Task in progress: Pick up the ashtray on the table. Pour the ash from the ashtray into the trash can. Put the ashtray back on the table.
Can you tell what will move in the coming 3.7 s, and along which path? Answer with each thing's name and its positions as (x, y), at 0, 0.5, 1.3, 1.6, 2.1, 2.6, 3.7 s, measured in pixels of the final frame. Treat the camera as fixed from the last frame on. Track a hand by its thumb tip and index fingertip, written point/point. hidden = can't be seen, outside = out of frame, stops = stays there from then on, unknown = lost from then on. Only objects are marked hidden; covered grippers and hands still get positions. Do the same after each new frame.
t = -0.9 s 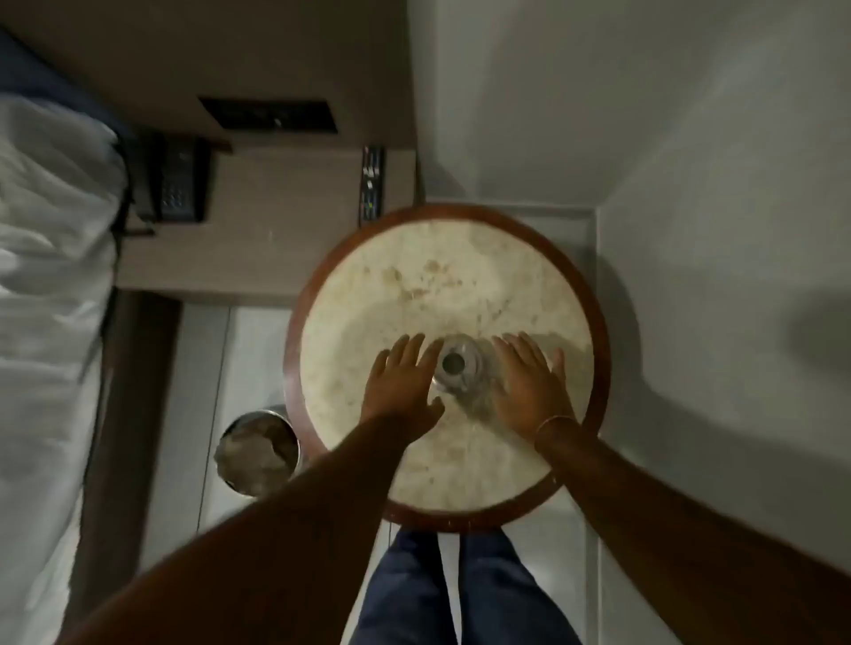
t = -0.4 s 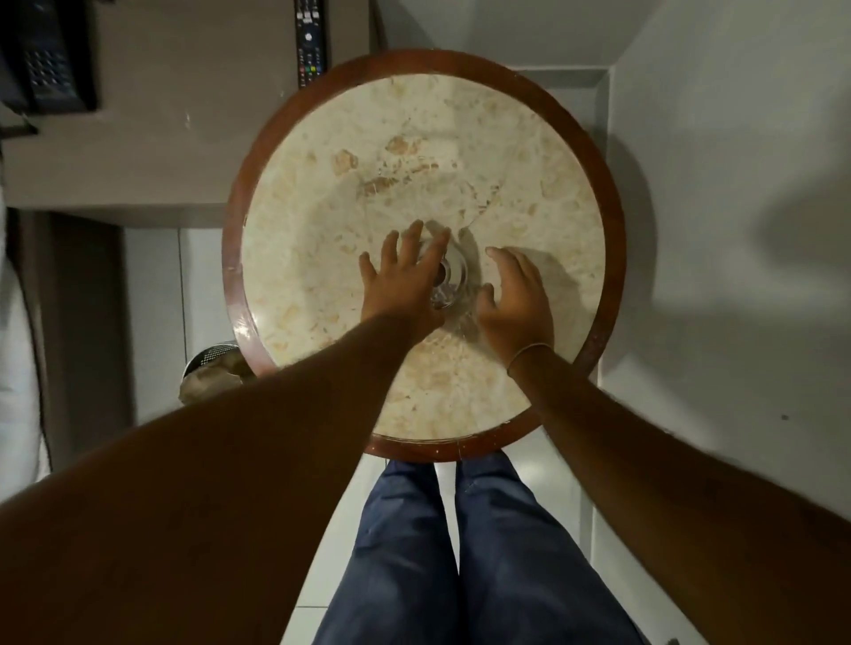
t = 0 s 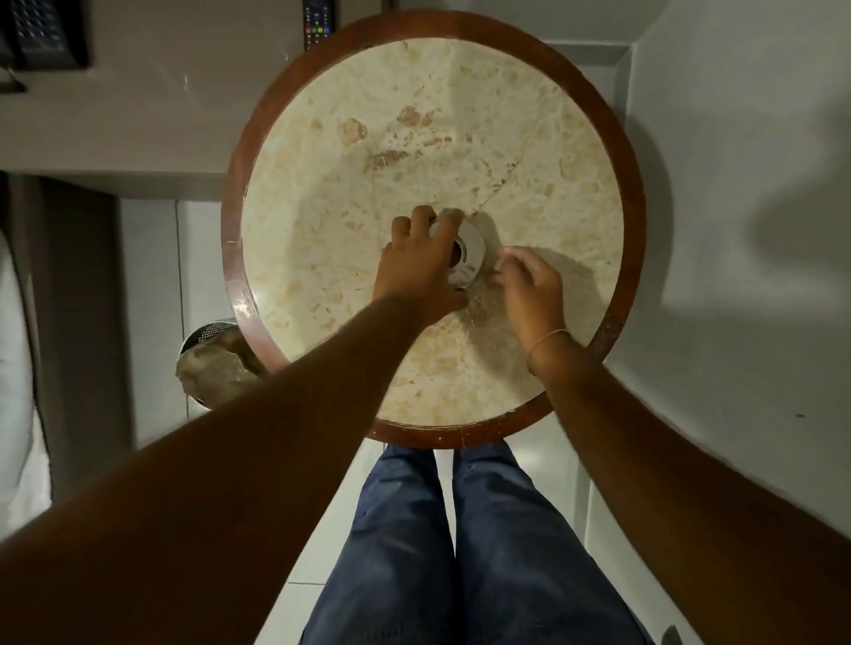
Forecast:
metal ashtray lid with center hole: (459, 253) (433, 348) (218, 533) (230, 519) (239, 498) (208, 494) (190, 396)
metal ashtray bowl: (465, 258) (454, 345) (84, 432) (147, 399) (92, 407) (156, 414) (243, 375)
left hand: (464, 299)/(452, 214) (459, 393)/(407, 300) (245, 530)/(181, 522) (248, 513)/(195, 513) (250, 489)/(209, 496) (216, 485)/(183, 497) (216, 418)/(161, 359)
right hand: (504, 263)/(493, 257) (420, 299)/(396, 324) (68, 455)/(63, 405) (142, 427)/(130, 372) (90, 436)/(71, 383) (147, 437)/(127, 383) (205, 344)/(230, 361)

